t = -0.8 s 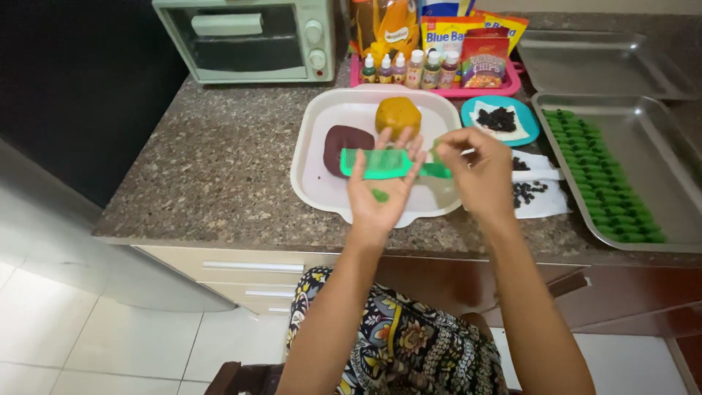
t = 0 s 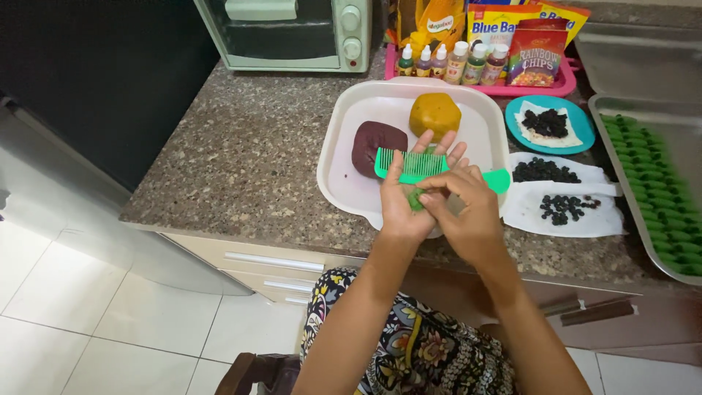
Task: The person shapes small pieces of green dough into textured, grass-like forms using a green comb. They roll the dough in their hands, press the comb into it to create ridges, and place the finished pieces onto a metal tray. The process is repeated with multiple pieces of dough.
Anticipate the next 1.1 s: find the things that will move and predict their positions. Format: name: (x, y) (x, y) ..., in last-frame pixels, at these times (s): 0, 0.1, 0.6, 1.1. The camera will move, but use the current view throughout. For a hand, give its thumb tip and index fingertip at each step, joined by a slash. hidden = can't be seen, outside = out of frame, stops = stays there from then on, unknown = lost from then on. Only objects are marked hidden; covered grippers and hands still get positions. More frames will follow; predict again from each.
right hand: (421, 194)/(415, 184) (420, 193)/(417, 188) (446, 170)/(441, 165) (455, 166)/(443, 157)

